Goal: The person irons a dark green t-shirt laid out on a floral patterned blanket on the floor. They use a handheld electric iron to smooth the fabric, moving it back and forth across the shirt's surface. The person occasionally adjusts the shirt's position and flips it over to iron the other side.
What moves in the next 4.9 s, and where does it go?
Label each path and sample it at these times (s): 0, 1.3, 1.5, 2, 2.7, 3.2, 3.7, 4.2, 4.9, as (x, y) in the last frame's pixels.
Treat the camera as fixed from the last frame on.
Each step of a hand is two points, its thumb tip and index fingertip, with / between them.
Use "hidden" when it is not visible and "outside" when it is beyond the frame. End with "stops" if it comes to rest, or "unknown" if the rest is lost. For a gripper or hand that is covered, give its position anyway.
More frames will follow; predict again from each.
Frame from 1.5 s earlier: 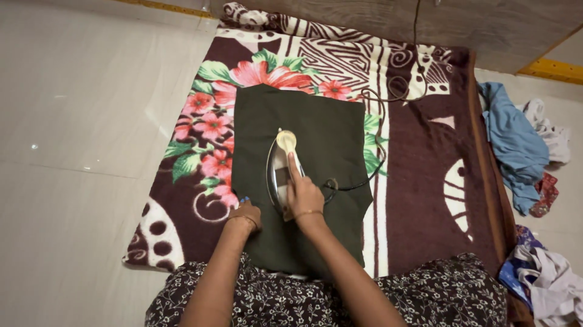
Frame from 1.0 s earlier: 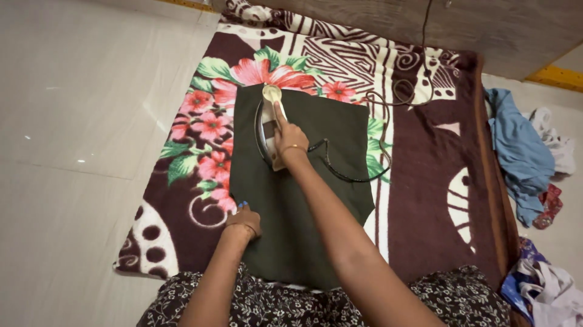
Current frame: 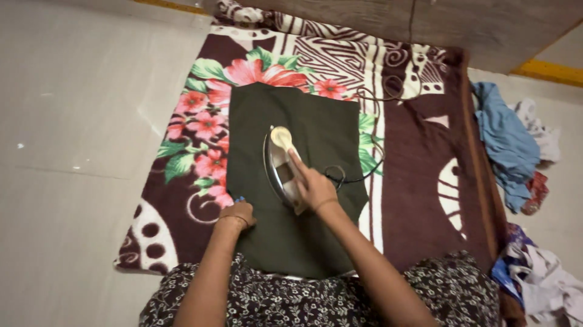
cream and silver electric iron: (285, 170) (288, 123) (286, 111) (291, 128) (326, 192) (318, 167) (311, 130) (310, 116) (316, 134)
left hand: (253, 220)/(247, 212) (249, 214)/(249, 210) (261, 211)/(252, 196) (302, 206)/(276, 158) (287, 187)/(278, 165) (293, 185)/(282, 164) stops
right hand: (297, 182)/(292, 151) (290, 122)/(296, 96) (288, 112)/(297, 84) (299, 133)/(307, 103) (328, 194)/(341, 190) (318, 149)/(328, 157) (312, 112)/(322, 118) (311, 96)/(321, 101) (315, 117)/(327, 121)

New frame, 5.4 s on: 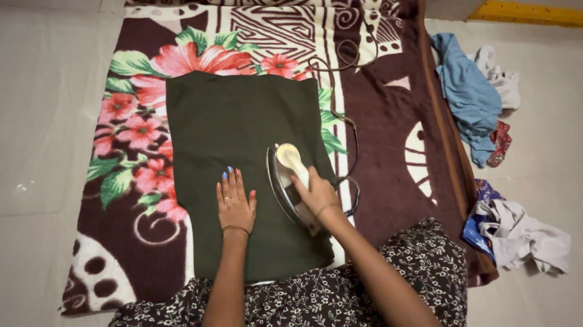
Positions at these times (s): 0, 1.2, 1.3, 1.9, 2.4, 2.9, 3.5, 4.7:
cream and silver electric iron: (295, 186) (295, 121) (293, 110) (285, 101) (271, 117) (265, 102) (251, 110) (228, 118)
right hand: (294, 177)/(308, 177) (293, 99)/(307, 106) (291, 89)/(305, 95) (278, 88)/(290, 83) (267, 111)/(279, 100) (259, 82)/(277, 85) (257, 100)/(265, 96) (216, 96)/(236, 103)

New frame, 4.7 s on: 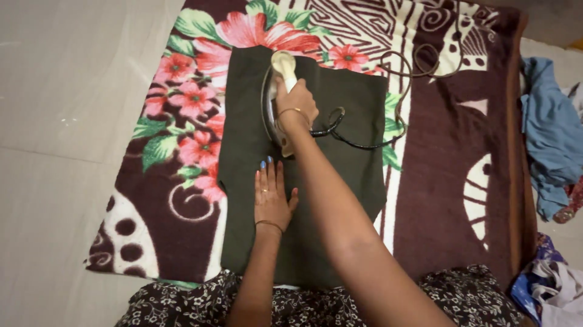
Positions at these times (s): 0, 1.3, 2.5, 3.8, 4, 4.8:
cream and silver electric iron: (282, 104) (338, 226) (318, 112) (336, 120) (363, 137) (403, 172)
left hand: (295, 188)/(276, 161) (287, 186)/(269, 164) (291, 192)/(274, 168) (291, 193)/(272, 169) (291, 193)/(272, 169) (395, 171)/(386, 161)
right hand: (277, 79)/(294, 89) (345, 230)/(348, 199) (323, 91)/(338, 69) (340, 102)/(348, 103) (380, 129)/(383, 129) (430, 187)/(436, 177)

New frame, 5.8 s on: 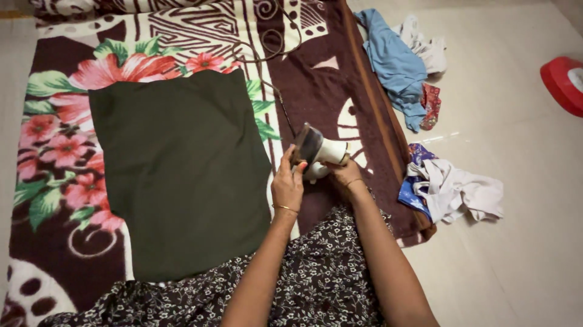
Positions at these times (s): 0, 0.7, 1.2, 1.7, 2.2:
left hand: (304, 162)/(291, 146) (202, 240)/(186, 220) (148, 271)/(125, 253) (168, 276)/(173, 238) (171, 272)/(168, 251)
right hand: (325, 162)/(327, 159) (328, 183)/(338, 178) (260, 251)/(262, 222) (247, 253)/(239, 241) (238, 236)/(230, 226)

